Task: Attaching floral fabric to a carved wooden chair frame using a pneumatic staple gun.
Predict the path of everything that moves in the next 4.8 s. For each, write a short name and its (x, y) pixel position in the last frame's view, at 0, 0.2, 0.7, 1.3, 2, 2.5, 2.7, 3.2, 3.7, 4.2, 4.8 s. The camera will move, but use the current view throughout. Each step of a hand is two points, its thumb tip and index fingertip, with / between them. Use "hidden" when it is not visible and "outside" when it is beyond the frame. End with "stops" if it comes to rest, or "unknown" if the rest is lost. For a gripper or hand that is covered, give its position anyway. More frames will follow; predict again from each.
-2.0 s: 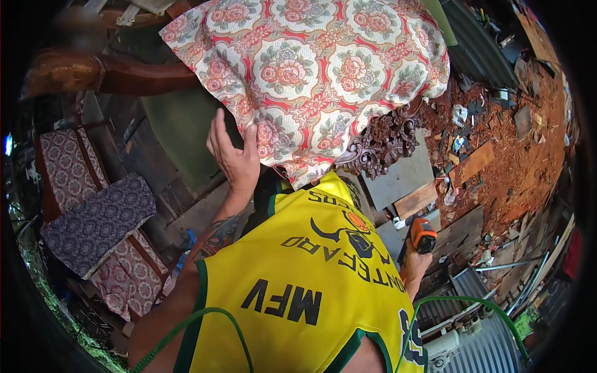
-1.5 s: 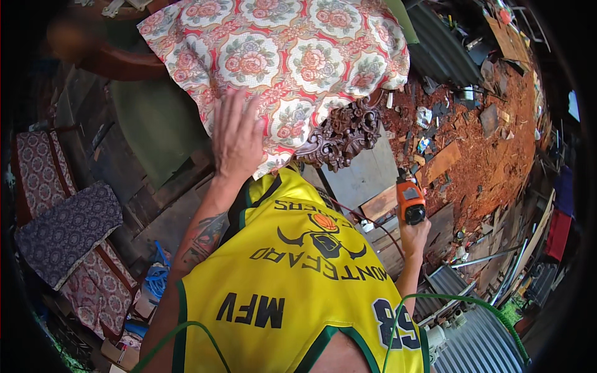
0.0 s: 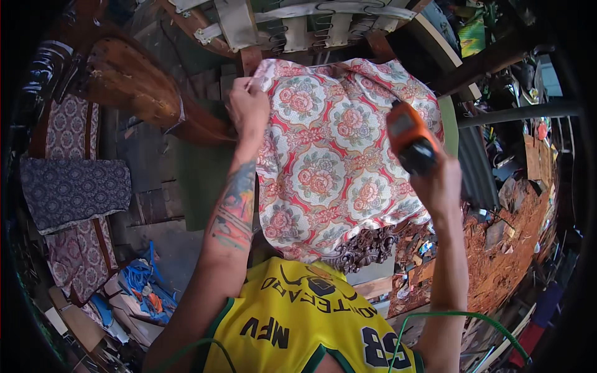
orange pneumatic staple gun: (413, 140) (375, 114) (367, 119) (367, 119) (367, 119) (367, 119) (367, 119) (367, 119) (361, 110) (303, 73) (286, 69)
red and white floral fabric: (340, 154) (346, 158) (337, 136) (336, 137) (331, 141) (325, 132) (326, 133) (322, 138) stops
left hand: (263, 90)/(248, 80) (294, 116)/(301, 104) (242, 93)/(243, 81) (250, 90)/(238, 90) (228, 83)/(233, 78) (248, 111)/(258, 103) (250, 111)/(261, 102) (250, 109)/(260, 101) (250, 108)/(261, 101) (249, 110)/(259, 104) (248, 115)/(258, 107)
right hand: (422, 172)/(425, 143) (368, 129)/(382, 98) (309, 136)/(311, 108) (269, 112)/(272, 92) (263, 112)/(266, 95) (267, 115)/(278, 84) (267, 117)/(277, 83) (318, 127)/(323, 95) (369, 132)/(371, 98) (305, 86)/(313, 89) (293, 84)/(300, 87)

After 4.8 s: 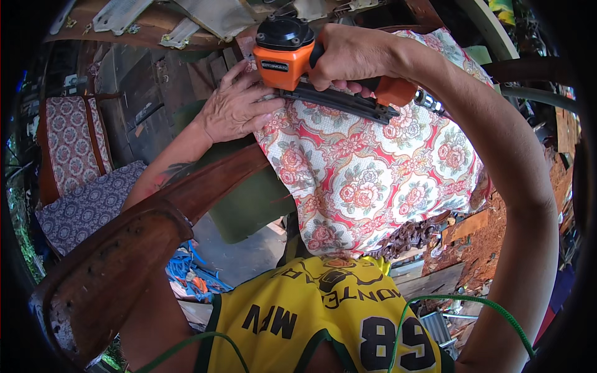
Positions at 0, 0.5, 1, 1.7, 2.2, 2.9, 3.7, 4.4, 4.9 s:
orange pneumatic staple gun: (312, 65) (312, 68) (309, 67) (305, 72) (311, 67) (459, 193) (422, 175) (412, 177) (412, 177)
red and white floral fabric: (368, 149) (364, 147) (362, 146) (364, 146) (368, 151) (400, 142) (429, 119) (441, 100) (438, 113)
left hand: (267, 117)/(278, 103) (267, 118)/(279, 103) (266, 118)/(279, 103) (259, 97)/(242, 68) (269, 98)/(258, 66) (211, 211)/(209, 196) (447, 51)/(418, 29) (450, 41)/(444, 32) (433, 47)/(430, 39)
right hand: (327, 86)/(336, 85) (329, 85)/(339, 87) (323, 84)/(334, 85) (322, 92)/(339, 93) (313, 89)/(325, 85) (455, 217)/(459, 202) (394, 196)/(422, 163) (413, 79)/(434, 54) (420, 66)/(433, 50)

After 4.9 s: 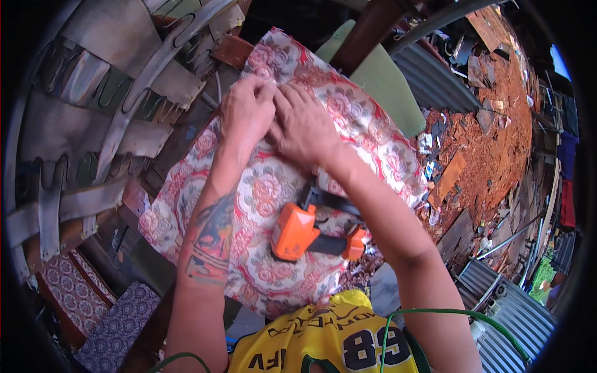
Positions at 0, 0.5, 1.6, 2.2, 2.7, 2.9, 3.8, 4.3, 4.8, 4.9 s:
orange pneumatic staple gun: (317, 228) (321, 219) (482, 145) (423, 10) (406, 17) outside outside outside outside outside
red and white floral fabric: (285, 177) (318, 194) (313, 197) (310, 208) (295, 181) (307, 187) (280, 172) (284, 166) (288, 157) (286, 149)
left hand: (270, 87)/(265, 79) (237, 182)/(229, 155) (240, 220)/(220, 203) (250, 230)/(231, 216) (234, 242)/(215, 231) (252, 227)/(232, 215) (302, 114)/(277, 98) (300, 112)/(280, 96) (291, 99)/(264, 90) (281, 99)/(252, 83)
right hand: (264, 121)/(274, 87) (320, 245)/(316, 211) (474, 158)/(475, 155) (419, 14)/(420, 14) outside outside (317, 8)/(303, 6) outside (333, 0)/outside outside

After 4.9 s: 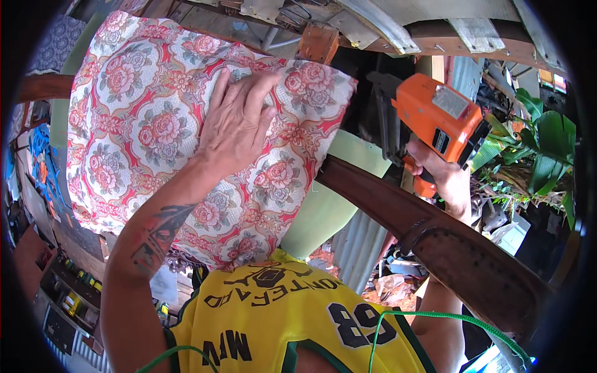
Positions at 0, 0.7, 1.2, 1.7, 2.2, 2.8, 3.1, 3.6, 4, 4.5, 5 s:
orange pneumatic staple gun: (434, 121) (433, 137) (429, 100) (360, 85) (453, 86) (317, 50) (320, 50) (375, 49) (450, 97) (418, 145) (375, 227)
red and white floral fabric: (196, 138) (185, 114) (188, 118) (187, 125) (198, 153) (193, 140) (195, 142) (199, 144) (184, 153) (176, 154) (179, 145)
left hand: (271, 109)/(279, 73) (260, 98)/(248, 93) (248, 119)/(261, 93) (260, 120)/(276, 100) (259, 117)/(274, 96) (262, 124)/(279, 104) (266, 125)/(281, 106) (270, 114)/(274, 71) (356, 101)/(349, 93) (236, 123)/(222, 117) (253, 109)/(263, 88)
right hand: (410, 148)/(416, 123) (408, 160)/(415, 145) (412, 131)/(402, 122) (364, 132)/(361, 98) (442, 133)/(430, 111) (343, 92)/(323, 61) (337, 87)/(323, 62) (385, 98)/(379, 56) (435, 128)/(443, 124) (404, 164)/(409, 155) (374, 213)/(380, 206)

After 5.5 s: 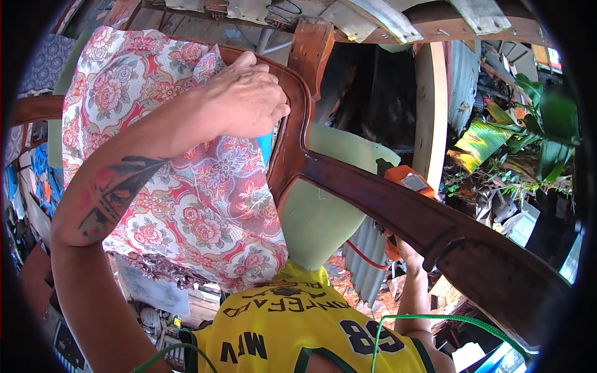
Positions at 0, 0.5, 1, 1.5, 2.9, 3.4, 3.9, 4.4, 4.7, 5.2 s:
orange pneumatic staple gun: (403, 191) (393, 184) (417, 179) (447, 134) (387, 66) (325, 62) (302, 69) (295, 70) (295, 68) (396, 71)
red and white floral fabric: (177, 163) (177, 163) (177, 163) (168, 154) (191, 150) (184, 158) (184, 170) (188, 174) (187, 174) (184, 171)
left hand: (283, 108)/(266, 108) (300, 112)/(271, 113) (132, 106)/(136, 83) (230, 174)/(229, 142) (266, 118)/(258, 86) (278, 115)/(270, 88) (280, 114)/(271, 89) (279, 113)/(270, 87) (279, 113)/(270, 87) (279, 111)/(251, 66)
right hand: (397, 227)/(403, 217) (392, 219)/(399, 210) (411, 200)/(420, 188) (424, 151)/(430, 137) (384, 121)/(385, 84) (342, 108)/(335, 83) (325, 96)/(313, 74) (329, 89)/(323, 76) (329, 94)/(322, 79) (394, 110)/(398, 90)

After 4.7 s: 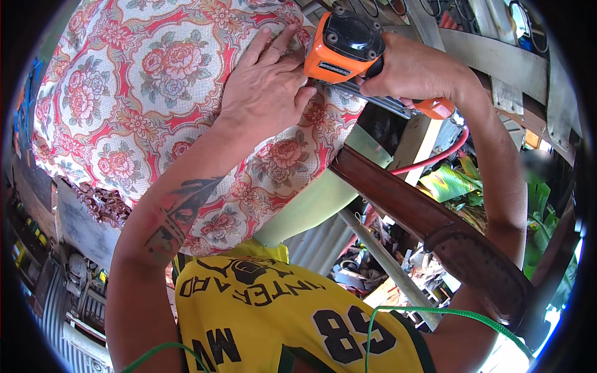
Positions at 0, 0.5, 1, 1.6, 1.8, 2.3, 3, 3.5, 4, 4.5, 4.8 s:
orange pneumatic staple gun: (350, 56) (433, 101) (422, 192) (345, 279) (315, 288) (291, 303) (280, 306) (251, 310) (250, 306) (321, 233) (320, 191)
red and white floral fabric: (191, 107) (197, 99) (197, 96) (182, 113) (173, 123) (176, 99) (165, 120) (151, 174) (174, 201) (188, 213) (173, 194)
left hand: (308, 86)/(309, 60) (311, 84)/(310, 33) (297, 106)/(303, 74) (264, 99)/(281, 56) (185, 173)/(200, 135) (65, 131)/(58, 108) (99, 118)/(83, 84) (197, 188)/(221, 163) (195, 208)/(218, 201) (256, 238)/(264, 214) (203, 201)/(194, 195)
right hand: (371, 91)/(365, 76) (422, 128)/(424, 114) (418, 210)/(414, 205) (326, 285)/(335, 273) (296, 297)/(307, 284) (275, 310)/(282, 301) (261, 308)/(268, 304) (231, 310)/(240, 305) (234, 308)/(239, 305) (308, 242)/(345, 235) (303, 193)/(341, 180)

